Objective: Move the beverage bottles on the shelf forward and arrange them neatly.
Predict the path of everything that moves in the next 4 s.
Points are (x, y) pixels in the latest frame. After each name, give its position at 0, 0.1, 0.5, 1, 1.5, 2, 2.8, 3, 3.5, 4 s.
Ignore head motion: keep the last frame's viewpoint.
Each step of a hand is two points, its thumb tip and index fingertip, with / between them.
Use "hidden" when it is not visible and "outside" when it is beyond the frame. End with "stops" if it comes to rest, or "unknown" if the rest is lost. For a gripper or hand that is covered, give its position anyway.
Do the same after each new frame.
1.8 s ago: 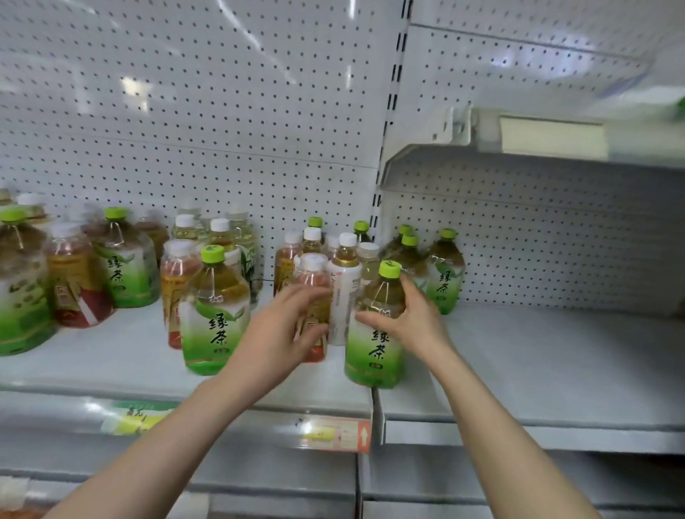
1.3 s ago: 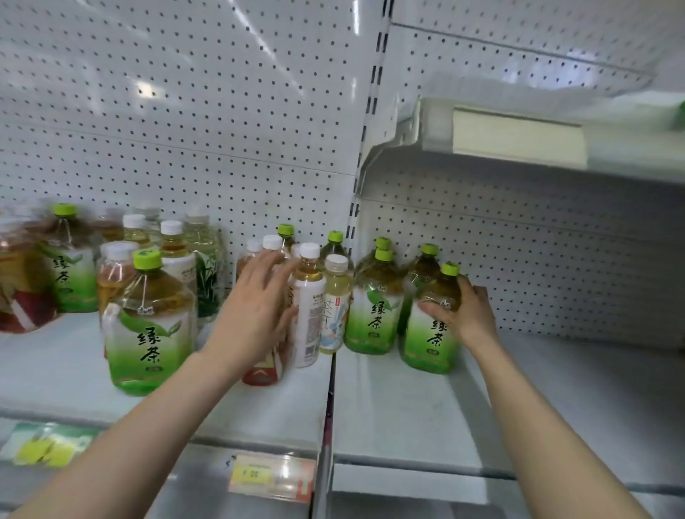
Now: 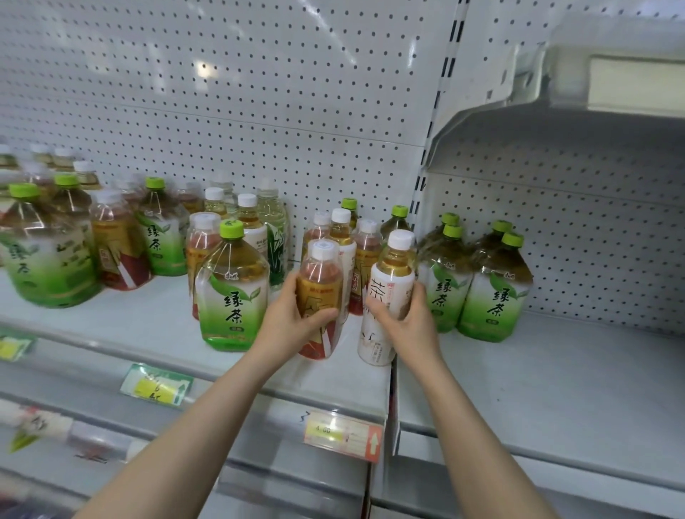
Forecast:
brown bottle with gold-red label: (319, 302) (317, 307) (224, 331) outside outside outside (11, 239) stops
slim white-label tea bottle: (386, 300) (390, 304) (319, 319) (61, 300) (35, 251) (56, 241) (13, 243) (2, 250) (43, 261) outside
slim white-label tea bottle: hidden hidden hidden hidden (78, 191) (78, 191) (78, 191) (78, 191) (48, 201) outside
left hand: (338, 314)/(316, 275) (336, 315)/(311, 276) (239, 326)/(219, 294) outside outside outside outside/(29, 211) (16, 190)/(34, 181) (50, 182)/(58, 171) outside
right hand: (366, 301)/(395, 273) (370, 301)/(396, 275) (309, 286)/(328, 259) (36, 267)/(91, 254) (15, 220)/(62, 217) (48, 208)/(93, 207) outside/(63, 208) (9, 224)/(33, 210) (38, 230)/(69, 224) outside

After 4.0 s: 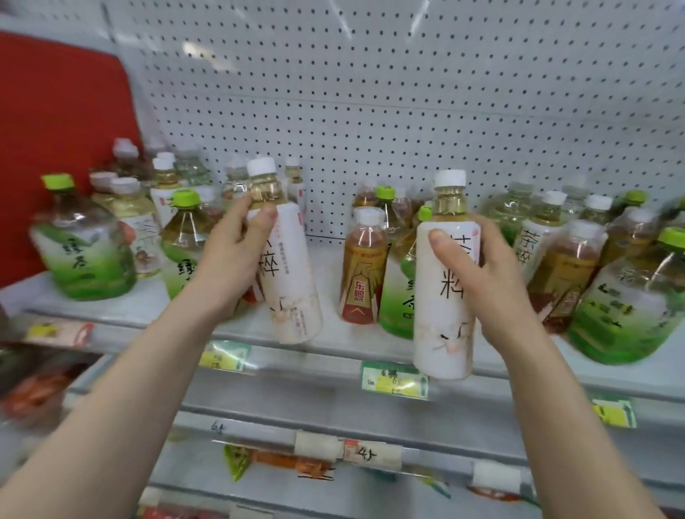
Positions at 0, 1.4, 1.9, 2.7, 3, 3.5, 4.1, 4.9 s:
slim white-label tea bottle: (446, 278) (300, 211) (298, 183) stops
slim white-label tea bottle: (281, 255) (143, 277) (242, 267) (303, 227) (309, 196) stops
large green tea bottle: (187, 246) (187, 246) (187, 246) (195, 263) (181, 261) (179, 261) (159, 260) (145, 257)
brown bottle with gold-red label: (253, 247) (253, 247) (253, 247) (253, 247) (253, 247) (281, 253) (287, 259) (294, 242)
brown bottle with gold-red label: (205, 214) (205, 214) (205, 214) (205, 214) (205, 214) (205, 214) (205, 214) (226, 247)
left hand: (272, 199)/(264, 190) (134, 232)/(158, 207) (224, 236)/(219, 190) (207, 238)/(177, 192) (191, 234)/(153, 189) (174, 252)/(157, 200) (159, 244)/(127, 194) (143, 243)/(110, 195)
right hand: (433, 237)/(445, 220) (297, 188)/(312, 174) (239, 207)/(247, 202) (294, 183)/(313, 189) (264, 182)/(290, 166) (263, 226)/(295, 207) (277, 210)/(290, 189) (207, 212)/(244, 189)

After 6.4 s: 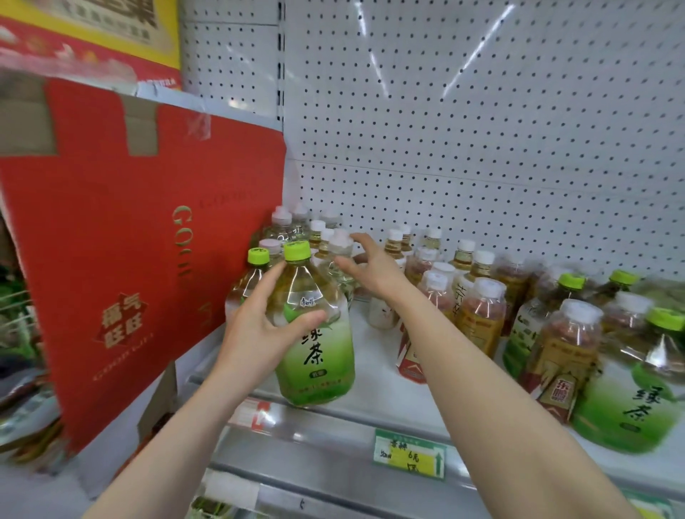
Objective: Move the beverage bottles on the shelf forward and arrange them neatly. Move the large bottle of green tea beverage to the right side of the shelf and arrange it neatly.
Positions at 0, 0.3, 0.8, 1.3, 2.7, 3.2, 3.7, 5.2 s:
large green tea bottle: (310, 327) (351, 340) (678, 399) outside outside outside outside outside
clear bottle with bamboo label: (340, 273) (338, 301) stops
large green tea bottle: (637, 385) (637, 385) (661, 390) outside outside outside outside outside
left hand: (329, 314)/(290, 252) (373, 320)/(331, 262) (573, 336)/(548, 297) outside/(640, 319) outside outside outside outside
right hand: (332, 256)/(349, 234) (366, 317)/(370, 293) outside outside outside outside outside outside

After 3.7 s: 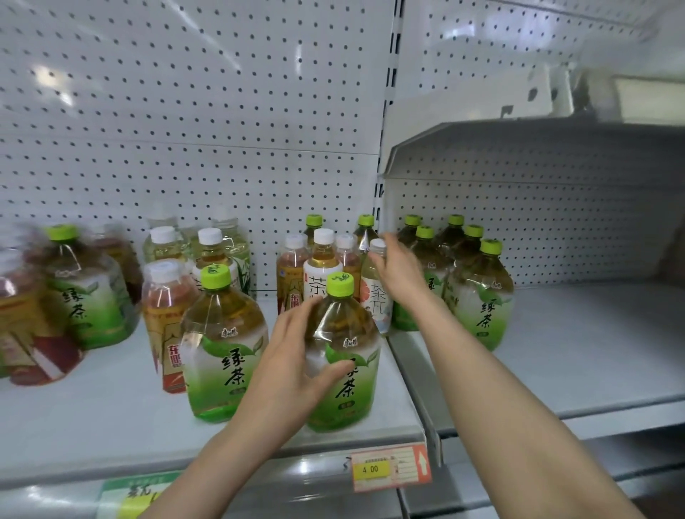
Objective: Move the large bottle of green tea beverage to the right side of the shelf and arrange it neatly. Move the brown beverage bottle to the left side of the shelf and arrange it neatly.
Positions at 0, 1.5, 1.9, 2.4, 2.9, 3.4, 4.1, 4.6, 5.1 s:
large green tea bottle: (340, 355) (335, 359) (349, 349) (379, 294) (381, 282) (374, 290) stops
pale yellow fruit tea bottle: (376, 287) (460, 315) stops
brown bottle with gold-red label: (347, 257) (387, 334) (415, 349) (436, 352) (435, 348) (411, 337) (345, 326) (349, 355) (296, 397)
slim white-label tea bottle: (320, 273) (320, 273) (320, 273) (320, 273) (320, 273) (319, 305) (302, 330) (302, 315) (302, 315)
brown bottle with gold-red label: (292, 274) (292, 274) (292, 274) (292, 274) (292, 274) (292, 274) (292, 274) (292, 274) (310, 280)
left hand: (357, 362)/(324, 290) (349, 362)/(307, 295) (368, 350)/(326, 289) (391, 290)/(362, 254) (368, 299)/(380, 249) (331, 318)/(296, 274) (320, 348)/(275, 296) (391, 360)/(340, 309) (330, 399)/(285, 358)
right hand: (370, 253)/(380, 239) (382, 284)/(385, 266) (417, 300)/(421, 281) (430, 301)/(440, 281) (426, 298)/(439, 283) (403, 283)/(423, 273) (332, 275)/(341, 260) (355, 236)/(340, 258) (295, 266)/(304, 249)

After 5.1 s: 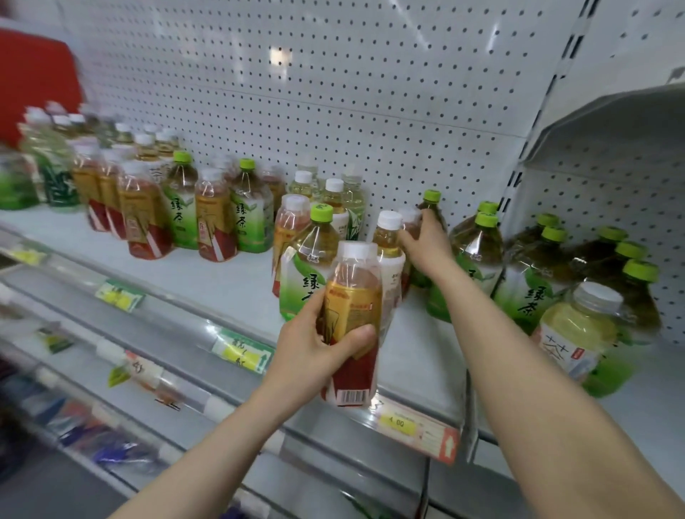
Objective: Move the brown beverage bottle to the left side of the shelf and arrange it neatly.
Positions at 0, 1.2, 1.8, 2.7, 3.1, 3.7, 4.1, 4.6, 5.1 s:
brown bottle with gold-red label: (352, 324) (107, 318) outside (56, 194) (51, 195) (93, 203) (150, 200) (152, 202) (154, 197)
brown bottle with gold-red label: (408, 248) (188, 305) (81, 212) (66, 175) stops
large green tea bottle: (183, 203) (183, 203) (183, 203) (183, 203) (193, 184) (181, 133) (204, 227) (199, 234) (139, 228)
left hand: (373, 330)/(353, 290) (120, 321)/(132, 296) outside/(27, 220) (63, 194)/(79, 183) (34, 197)/(84, 180) (92, 210)/(113, 180) (156, 201)/(165, 175) (153, 213)/(156, 183) (89, 219)/(136, 191)
right hand: (396, 230)/(412, 219) (233, 253)/(274, 239) (121, 182)/(172, 175) (149, 144)/(181, 137) (171, 156)/(199, 155) (168, 36)/(191, 67) (196, 161)/(215, 180) (183, 173)/(213, 191) (134, 146)/(154, 171)

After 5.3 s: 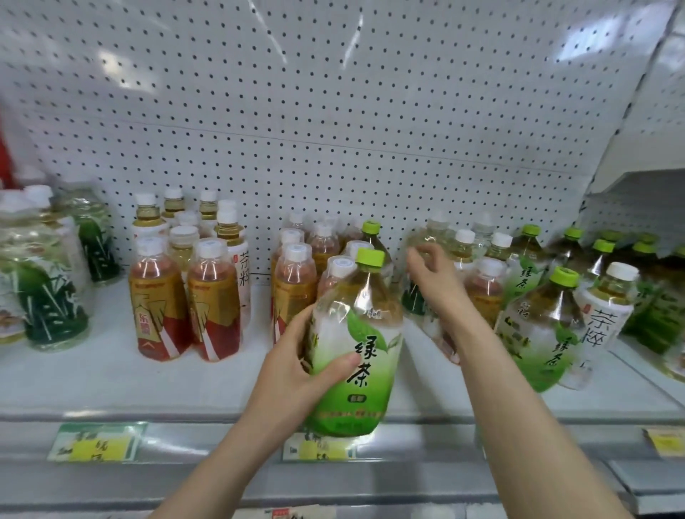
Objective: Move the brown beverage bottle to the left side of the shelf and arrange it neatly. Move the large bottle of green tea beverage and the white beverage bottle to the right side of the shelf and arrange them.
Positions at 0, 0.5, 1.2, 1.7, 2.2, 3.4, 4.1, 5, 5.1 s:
slim white-label tea bottle: (599, 323) (599, 323) (599, 323) (599, 323) (599, 323) (599, 323) (643, 337) (641, 346) (644, 341)
large green tea bottle: (353, 348) (333, 351) (358, 372) (546, 407) (679, 395) outside outside outside outside
large green tea bottle: (375, 246) (385, 275) (451, 326) outside outside outside stops
left hand: (362, 364)/(336, 306) (346, 370)/(304, 323) (376, 392)/(326, 341) (557, 440)/(489, 362) outside/(589, 358) outside/(662, 345) outside/(671, 294) outside/(656, 286) outside/(665, 285)
right hand: (404, 248)/(410, 245) (365, 280)/(390, 250) (424, 315)/(465, 271) outside (662, 335)/outside outside (661, 310)/(661, 289) outside outside

